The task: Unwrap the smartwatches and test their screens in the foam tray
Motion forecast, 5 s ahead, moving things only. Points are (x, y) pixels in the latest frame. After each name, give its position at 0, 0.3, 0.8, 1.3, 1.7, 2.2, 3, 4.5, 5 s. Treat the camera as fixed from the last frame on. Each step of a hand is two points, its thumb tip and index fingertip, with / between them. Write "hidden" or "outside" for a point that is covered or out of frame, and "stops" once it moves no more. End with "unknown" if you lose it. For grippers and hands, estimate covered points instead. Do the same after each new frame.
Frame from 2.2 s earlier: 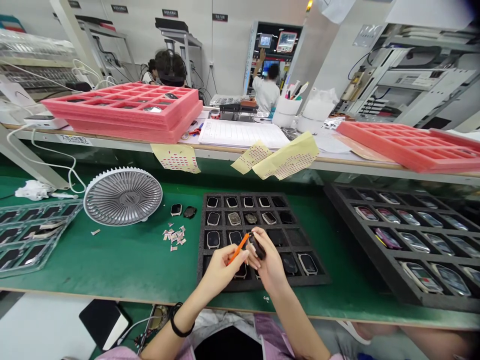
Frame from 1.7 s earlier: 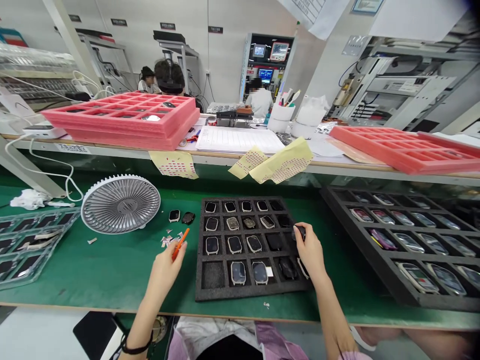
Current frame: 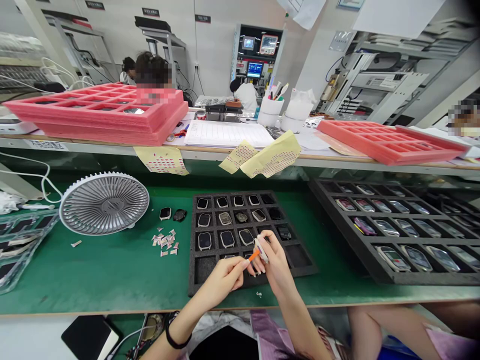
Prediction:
orange pry tool: (253, 257) (253, 259) (241, 256) (166, 245) (183, 241) (225, 255) (256, 260) (174, 242) (223, 252)
silver smartwatch: (261, 249) (259, 253) (253, 256) (299, 251) hidden hidden (298, 255) stops
black smartwatch: (279, 258) (279, 258) (279, 258) (279, 258) (279, 257) (286, 261) (265, 256) hidden hidden
left hand: (250, 259)/(252, 278) (250, 262)/(254, 280) (250, 256)/(245, 271) (170, 247)/(166, 252) (188, 243)/(185, 248) (229, 256)/(229, 262) (253, 263)/(255, 282) (181, 243)/(175, 255) (223, 255)/(223, 268)
right hand: (258, 236)/(260, 241) (255, 240)/(253, 244) (254, 243)/(253, 244) (293, 246)/(293, 248) (275, 251)/(274, 255) (278, 260)/(282, 258) (256, 236)/(253, 233) (253, 257)/(249, 253) (252, 249)/(247, 248)

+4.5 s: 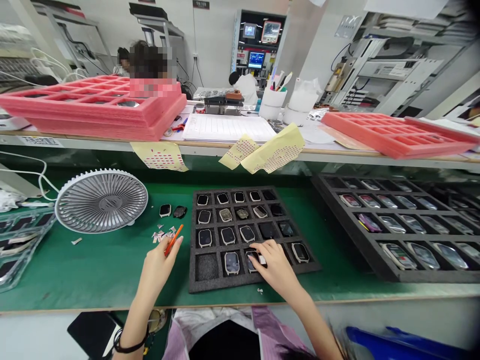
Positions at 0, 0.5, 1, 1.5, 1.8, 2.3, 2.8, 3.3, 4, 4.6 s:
orange pry tool: (174, 240) (224, 249) (250, 255) (252, 254) (241, 249) (171, 236) (161, 243) (227, 255) (240, 258) (234, 254)
silver smartwatch: (253, 260) (257, 254) (259, 250) (259, 252) (252, 253) (255, 259) hidden hidden hidden hidden
silver smartwatch: (232, 262) (232, 262) (232, 262) (232, 262) (232, 262) (232, 262) (229, 264) (244, 249) stops
left hand: (181, 241)/(175, 252) (224, 253)/(224, 266) (246, 258)/(247, 277) (249, 255)/(250, 272) (250, 251)/(245, 263) (178, 237)/(176, 248) (167, 243)/(165, 245) (223, 261)/(227, 273) (237, 261)/(240, 278) (232, 255)/(233, 272)
right hand: (254, 255)/(250, 250) (253, 247)/(248, 246) (256, 237)/(254, 239) (255, 236)/(251, 234) (250, 240)/(248, 237) (249, 249)/(247, 251) (227, 261)/(233, 260) (242, 240)/(241, 239) (241, 238)/(242, 246) (239, 238)/(240, 247)

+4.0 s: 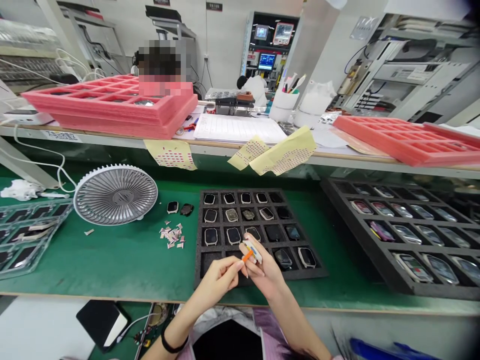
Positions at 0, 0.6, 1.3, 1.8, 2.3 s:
orange pry tool: (247, 257) (240, 253) (185, 238) (163, 239) (167, 239)
black foam tray of unlit watches: (254, 235) (254, 235) (254, 235) (254, 235) (250, 195)
silver smartwatch: (253, 252) (249, 252) (276, 236) (235, 263) (233, 204)
left hand: (244, 260)/(246, 278) (239, 254)/(239, 271) (197, 243)/(196, 255) (170, 239)/(167, 248) (164, 242)/(169, 252)
right hand: (248, 238)/(249, 246) (246, 237)/(246, 246) (272, 237)/(271, 230) (230, 278)/(230, 255) (236, 219)/(234, 195)

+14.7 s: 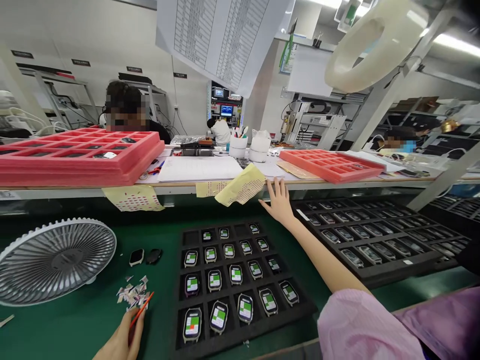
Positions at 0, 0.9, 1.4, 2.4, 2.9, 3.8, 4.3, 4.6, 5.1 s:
orange pry tool: hidden (155, 283) hidden hidden hidden (228, 243) stops
smartwatch with green test screen: (207, 235) (207, 235) (207, 235) (210, 235) (211, 232) (198, 254) stops
smartwatch with green test screen: (224, 233) (224, 233) (224, 233) (223, 233) (224, 232) (215, 244) (214, 249) stops
right hand: (261, 198)/(268, 181) (254, 230)/(248, 228) (223, 250)/(218, 253) (218, 227)/(218, 225) (226, 225)/(223, 226) (215, 250)/(214, 236) (217, 246)/(213, 241) stops

